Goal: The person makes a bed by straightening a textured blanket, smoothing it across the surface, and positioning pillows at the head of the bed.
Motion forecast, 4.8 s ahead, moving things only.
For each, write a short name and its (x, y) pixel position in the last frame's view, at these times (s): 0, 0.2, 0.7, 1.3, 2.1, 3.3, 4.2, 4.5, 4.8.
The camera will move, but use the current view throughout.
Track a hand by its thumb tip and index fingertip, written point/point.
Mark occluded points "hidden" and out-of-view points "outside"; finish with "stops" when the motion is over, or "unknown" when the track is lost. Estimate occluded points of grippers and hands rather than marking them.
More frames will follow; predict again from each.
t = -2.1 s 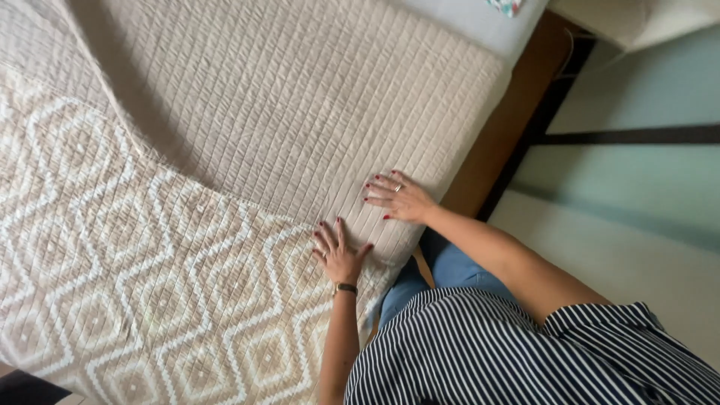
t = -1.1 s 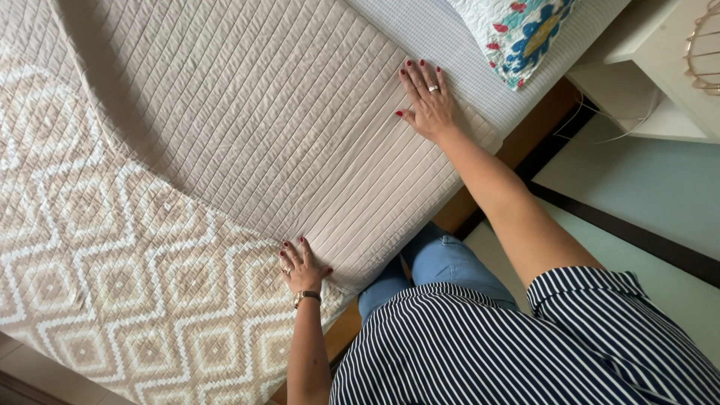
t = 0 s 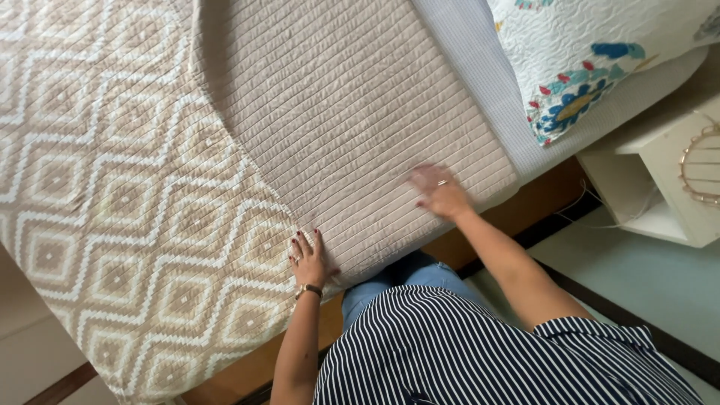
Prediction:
beige diamond-patterned quilted blanket: (231, 146) (233, 146) (238, 165) (250, 183) (241, 191) (248, 192) (259, 189) (254, 188) (252, 168)
left hand: (338, 270)/(316, 231) (347, 285)/(322, 245) (347, 285)/(328, 253) (349, 296)/(332, 264) (325, 235)/(324, 235) (330, 271)/(324, 270) (321, 255)/(317, 253) (305, 225)/(301, 228) (300, 218)/(297, 221)
right hand: (412, 212)/(403, 184) (439, 178)/(449, 150) (391, 253)/(373, 231) (393, 221)/(395, 193) (347, 293)/(362, 286) (346, 321)/(349, 315) (357, 315)/(359, 299) (344, 297)/(342, 283) (347, 294)/(338, 275)

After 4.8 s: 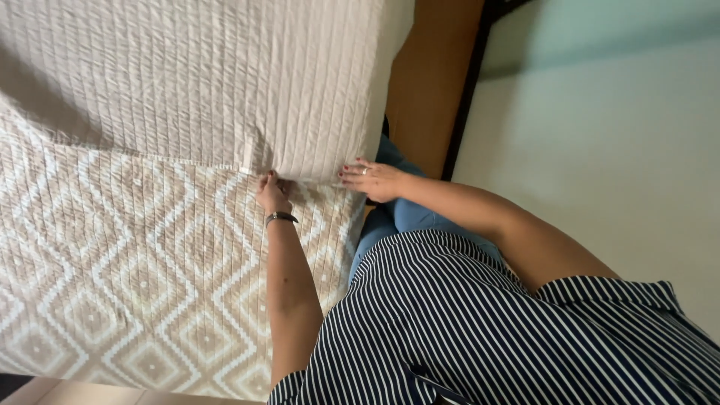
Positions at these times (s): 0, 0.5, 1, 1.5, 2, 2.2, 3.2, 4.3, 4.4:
beige diamond-patterned quilted blanket: (180, 169) (155, 165) (159, 169) (176, 201) (212, 221) (215, 222) (228, 215) (248, 276) (240, 284)
left hand: (273, 173)/(273, 178) (279, 170)/(278, 175) (283, 168)/(283, 171) (301, 199)/(279, 195) (292, 368)/(283, 390) (297, 380)/(294, 403) (331, 257)/(313, 247) (290, 397)/(300, 385) (287, 400)/(297, 387)
right hand: (365, 188)/(341, 182) (357, 61)/(332, 30) (331, 172)/(301, 152) (345, 188)/(315, 161) (352, 226)/(325, 210) (357, 224)/(327, 208) (371, 218)/(335, 210) outside/(285, 396) outside/(281, 402)

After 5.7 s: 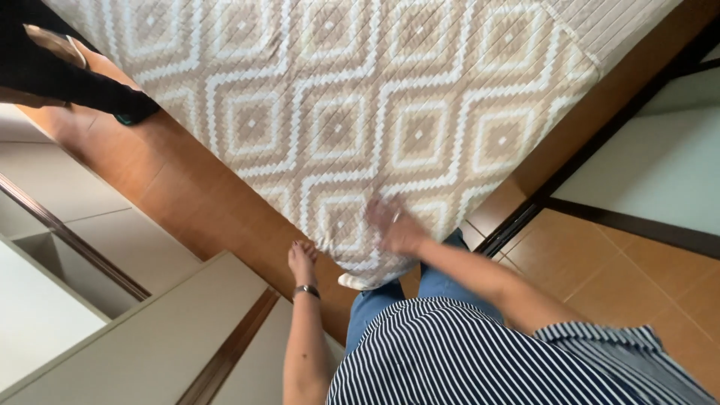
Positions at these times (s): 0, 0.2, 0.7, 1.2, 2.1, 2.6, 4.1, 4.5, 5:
beige diamond-patterned quilted blanket: (366, 84) (344, 80) (337, 53) (320, 41) outside (330, 15) (428, 59) (400, 62) (335, 35)
left hand: (297, 240)/(300, 238) (258, 195)/(266, 195) (228, 149)/(224, 161) (220, 153)/(221, 157) (360, 235)/(360, 198) (288, 228)/(275, 214) (343, 266)/(335, 256) (412, 230)/(407, 203) (276, 222)/(242, 211)
right hand: (381, 235)/(379, 206) (354, 282)/(336, 258) (384, 262)/(380, 225) (387, 264)/(379, 225) (373, 261)/(369, 253) (437, 236)/(431, 203) (525, 240)/(519, 234) (498, 266)/(491, 264) (481, 275)/(479, 271)

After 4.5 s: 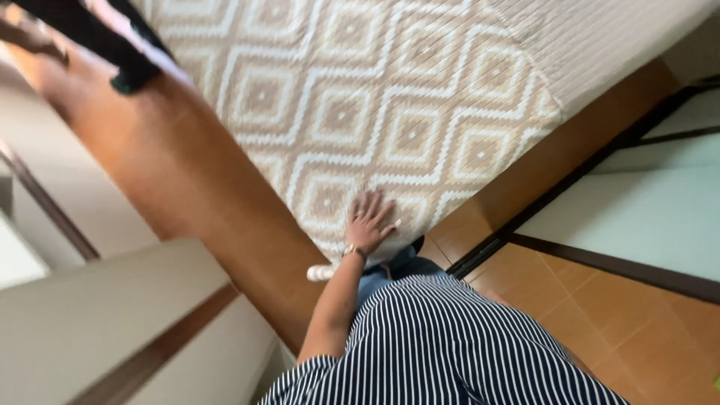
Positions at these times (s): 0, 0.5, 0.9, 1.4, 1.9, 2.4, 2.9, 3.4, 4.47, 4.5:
beige diamond-patterned quilted blanket: (405, 84) (356, 51) (387, 24) (415, 25) (429, 15) (438, 7) outside outside outside outside
left hand: (393, 227)/(393, 201) (267, 202)/(238, 183) (413, 205)/(409, 177) (415, 194)/(399, 170) (427, 187)/(400, 164) (415, 172)/(381, 155) (578, 95)/(576, 64) (576, 113)/(560, 80) (590, 85)/(561, 68) (590, 76)/(561, 61)
right hand: (463, 283)/(457, 281) (447, 289)/(445, 287) (466, 266)/(463, 265) (516, 280)/(512, 281) (555, 172)/(548, 169) (609, 145)/(605, 138) (620, 46)/(638, 12) outside outside outside

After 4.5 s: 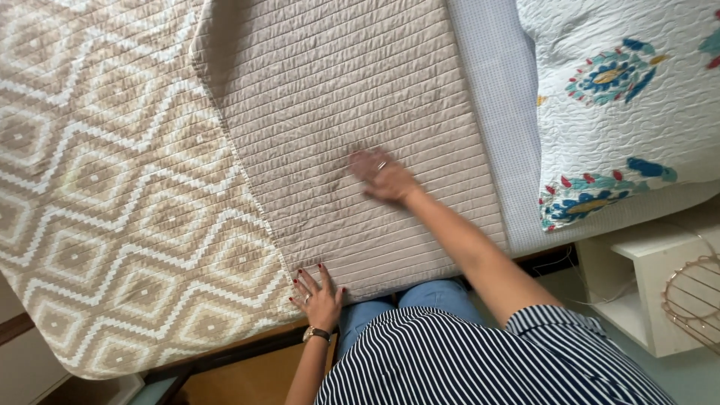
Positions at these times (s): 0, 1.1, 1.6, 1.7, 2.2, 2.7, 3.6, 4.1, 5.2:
beige diamond-patterned quilted blanket: (236, 163) (253, 164) (267, 123) (271, 115) (253, 118) (253, 126) (257, 131) (261, 134) (251, 190)
left hand: (344, 291)/(325, 264) (197, 123)/(216, 126) (184, 0)/(166, 7) (163, 1)/(148, 6) (378, 59)/(373, 44) (283, 85)/(250, 64) (250, 117)/(218, 101) (243, 115)/(216, 101) (322, 266)/(302, 246)
right hand: (362, 196)/(349, 168) (416, 75)/(437, 47) (413, 70)/(432, 43) (412, 68)/(431, 42) (405, 71)/(426, 45) (413, 67)/(432, 40) (284, 115)/(274, 83) (405, 4)/outside (393, 253)/(388, 222)

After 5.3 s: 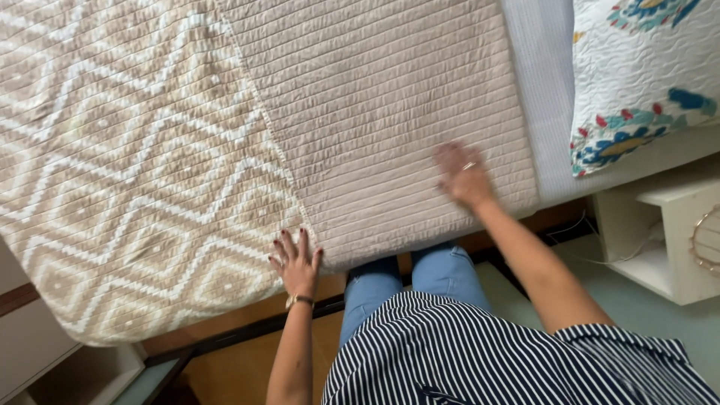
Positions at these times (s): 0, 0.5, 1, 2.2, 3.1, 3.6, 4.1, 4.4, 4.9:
beige diamond-patterned quilted blanket: (264, 135) (269, 156) (271, 160) (282, 162) (281, 175) (276, 175) (267, 150) stops
left hand: (324, 248)/(305, 227) (319, 270)/(302, 250) (330, 256)/(322, 261) (329, 258)/(321, 258) (354, 278)/(333, 273) (349, 309)/(351, 306) (281, 311)/(281, 306) (252, 321)/(252, 316) (263, 323)/(264, 318)
right hand: (432, 189)/(428, 157) (328, 247)/(325, 216) (487, 184)/(517, 168) (363, 254)/(363, 221) (394, 240)/(384, 210) (453, 167)/(470, 136) (336, 245)/(327, 216) (320, 220)/(326, 191) (362, 219)/(376, 192)

